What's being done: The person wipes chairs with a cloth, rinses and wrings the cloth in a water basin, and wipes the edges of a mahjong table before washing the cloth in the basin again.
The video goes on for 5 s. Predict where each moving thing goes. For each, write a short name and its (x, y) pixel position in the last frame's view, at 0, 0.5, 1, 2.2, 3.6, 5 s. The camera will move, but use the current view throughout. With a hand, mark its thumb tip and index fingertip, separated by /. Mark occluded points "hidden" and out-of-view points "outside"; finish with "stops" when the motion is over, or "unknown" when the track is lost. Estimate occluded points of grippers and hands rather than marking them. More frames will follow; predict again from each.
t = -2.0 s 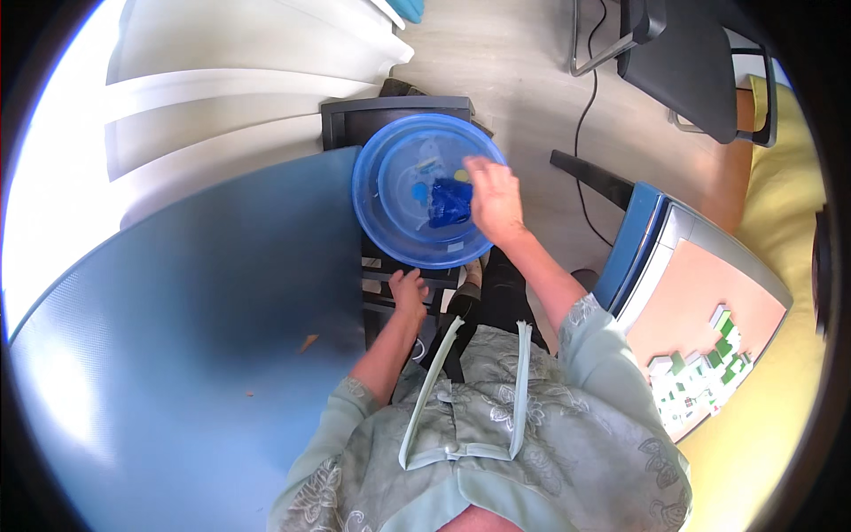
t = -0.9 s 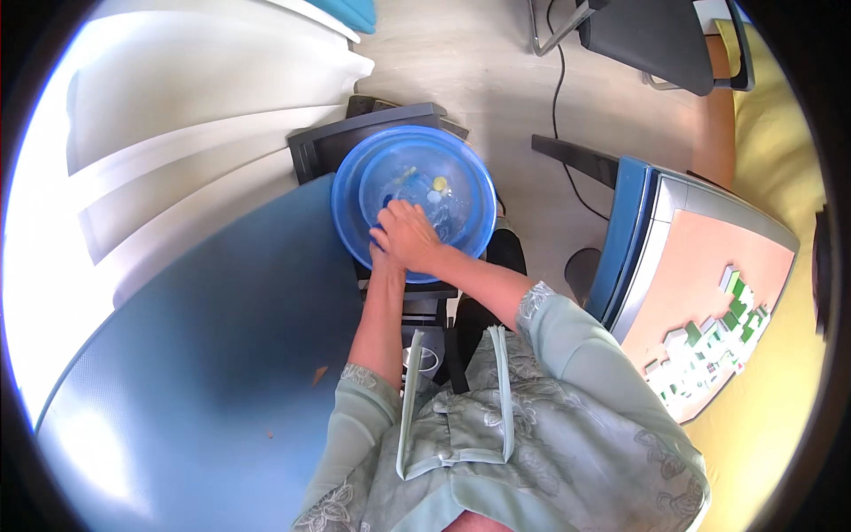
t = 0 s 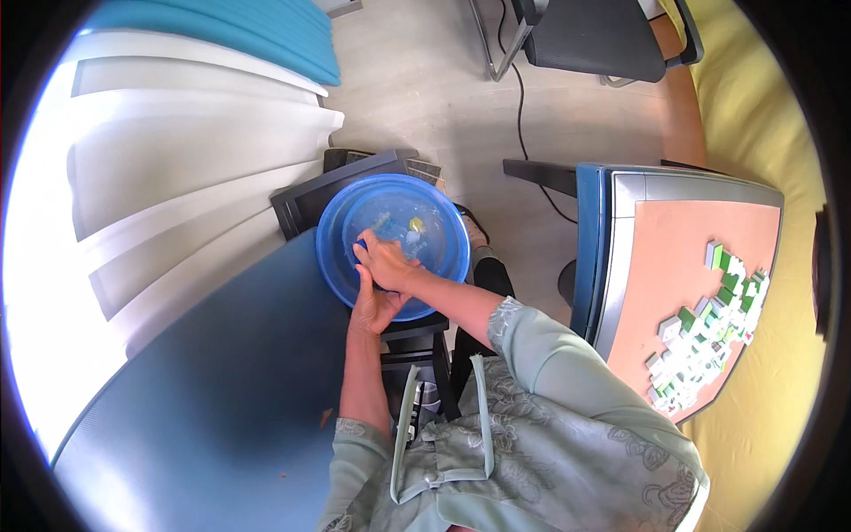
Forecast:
blue cloth: (366, 253) (380, 272) (382, 263) (382, 282) hidden (335, 376)
left hand: (351, 265)/(394, 250) (388, 276)/(400, 272) (403, 269)/(399, 278) (401, 282)/(403, 293) (397, 282)/(383, 287) (293, 378)/(309, 344)
right hand: (360, 250)/(366, 244) (357, 255)/(351, 242) (354, 241)/(359, 250) (341, 251)/(352, 271) (365, 245)/(362, 244) (393, 347)/(404, 311)

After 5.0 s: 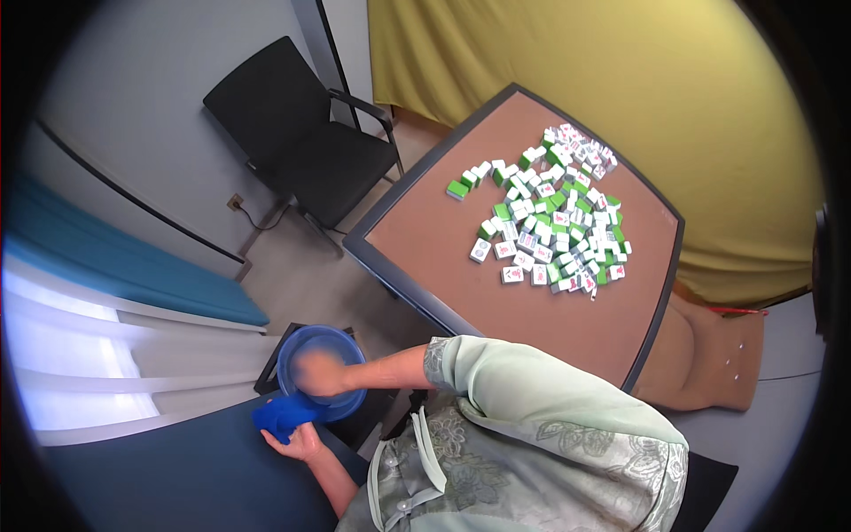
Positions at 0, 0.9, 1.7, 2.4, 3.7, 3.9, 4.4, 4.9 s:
blue cloth: (283, 415) (270, 389) (363, 356) (298, 332) (304, 349) (313, 367) (315, 352) (331, 350)
left hand: (264, 426)/(267, 406) (267, 392)/(287, 367) (325, 338)/(346, 317) (278, 320)/(302, 294) (234, 362)/(231, 332) (213, 328)/(223, 294) (294, 364)/(309, 327) (306, 331)/(319, 321)
right hand: (299, 381)/(302, 368) (289, 408)/(277, 385) (364, 324)/(361, 346) (306, 373)/(300, 327) (303, 318)/(276, 320) (310, 321)/(284, 326) (300, 378)/(279, 343) (344, 384)/(336, 350)

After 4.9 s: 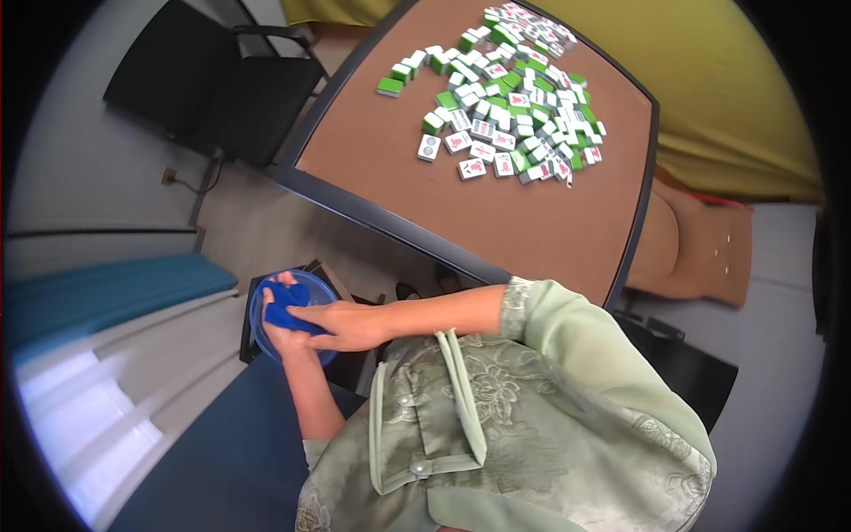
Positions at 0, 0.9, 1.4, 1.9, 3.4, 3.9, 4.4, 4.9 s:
blue cloth: (289, 307) (574, 309) (571, 332) (561, 309) (504, 286) (405, 230) (352, 207) (444, 256)
left hand: (260, 293)/(272, 277) (547, 306)/(542, 302) (544, 317)/(538, 317) (531, 283)/(531, 275) (506, 294)/(490, 264) (395, 216)/(357, 211) (339, 191)/(304, 198) (433, 238)/(394, 244)
right hand: (309, 346)/(291, 308) (611, 331)/(610, 305) (596, 349)/(602, 344) (594, 329)/(599, 324) (546, 314)/(539, 304) (449, 266)/(433, 246) (399, 236)/(378, 212) (486, 283)/(465, 260)

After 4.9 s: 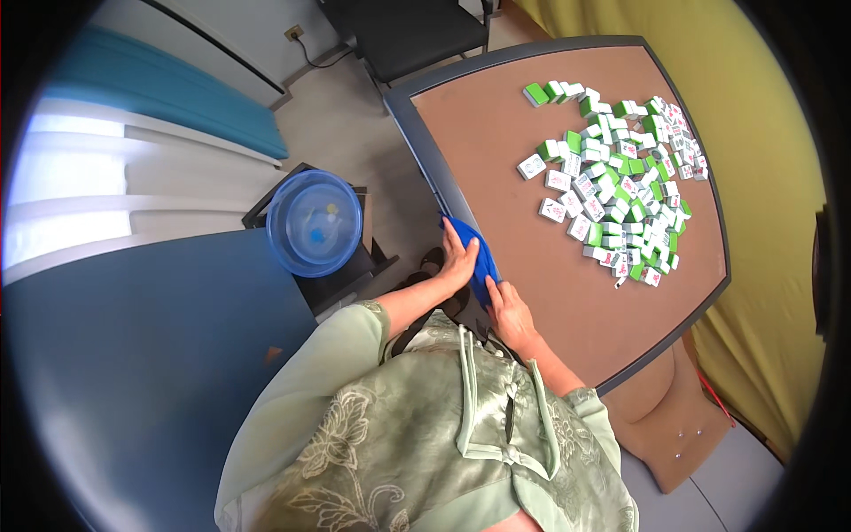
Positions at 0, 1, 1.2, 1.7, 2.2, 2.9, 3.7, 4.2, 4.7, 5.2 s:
blue cloth: (477, 261) (417, 119) (422, 109) (412, 112) (412, 107) (425, 104) (409, 97) (501, 62) (470, 73) (552, 59)
left hand: (480, 239)/(444, 220) (419, 96)/(415, 99) (430, 90)/(423, 96) (406, 113)/(405, 98) (427, 108)/(441, 112) (433, 98)/(448, 113) (436, 92)/(422, 125) (516, 43)/(519, 74) (477, 75)/(481, 83) (556, 64)/(559, 66)
right hand: (494, 309)/(493, 278) (420, 154)/(422, 128) (415, 143)/(417, 116) (413, 142)/(415, 115) (409, 112)/(416, 96) (409, 112)/(428, 103) (397, 103)/(409, 95) (479, 70)/(489, 67) (445, 79)/(474, 74) (531, 58)/(558, 60)

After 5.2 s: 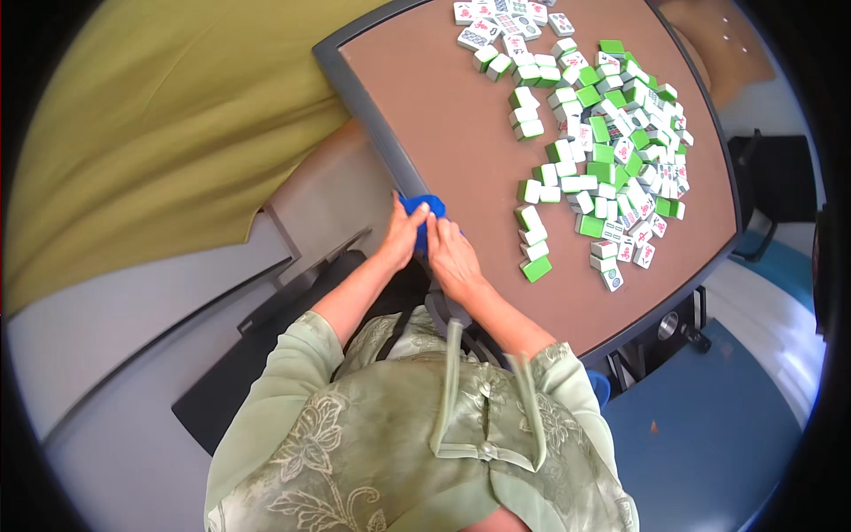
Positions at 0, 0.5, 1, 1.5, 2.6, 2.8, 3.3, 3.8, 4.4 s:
blue cloth: (424, 213) (393, 151) (401, 160) (383, 140) (368, 119) (349, 86) (335, 53) (407, 19) (390, 25)
left hand: (426, 204)/(416, 190) (400, 148)/(365, 134) (392, 143)/(373, 145) (372, 125)/(355, 118) (360, 86)/(337, 92) (345, 66)/(323, 65) (334, 53)/(343, 39) (408, 28)/(404, 24) (384, 45)/(385, 26)
right hand: (445, 253)/(441, 216) (407, 193)/(402, 160) (413, 202)/(405, 164) (402, 187)/(394, 152) (388, 159)/(381, 124) (362, 123)/(358, 92) (348, 62)/(353, 51) (416, 17)/(418, 9) (387, 30)/(393, 20)

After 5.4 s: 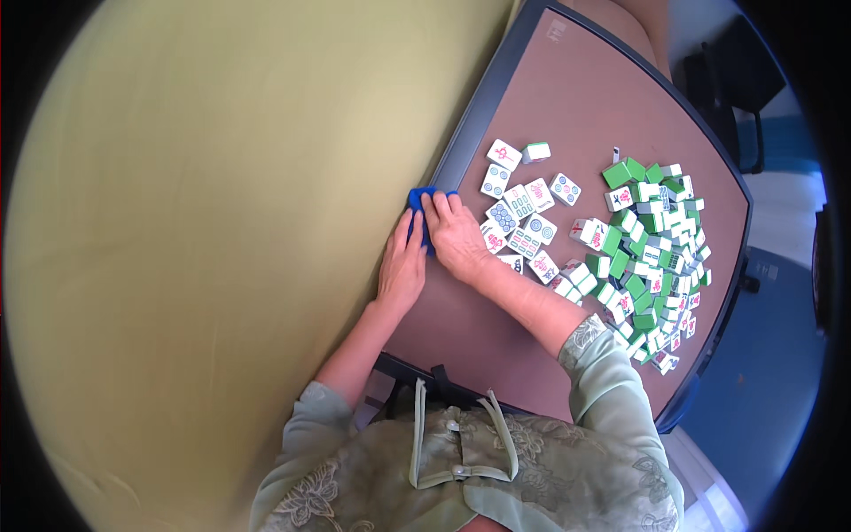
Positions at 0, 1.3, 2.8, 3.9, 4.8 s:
blue cloth: (423, 210) (382, 298) (571, 423) (618, 431) (632, 426)
left hand: (430, 245)/(423, 211) (359, 335)/(358, 318) (544, 430)/(566, 428) (595, 437)/(617, 437) (615, 440)/(630, 432)
right hand: (443, 224)/(434, 195) (368, 333)/(371, 322) (567, 434)/(578, 429) (619, 432)/(631, 432) (629, 429)/(644, 417)

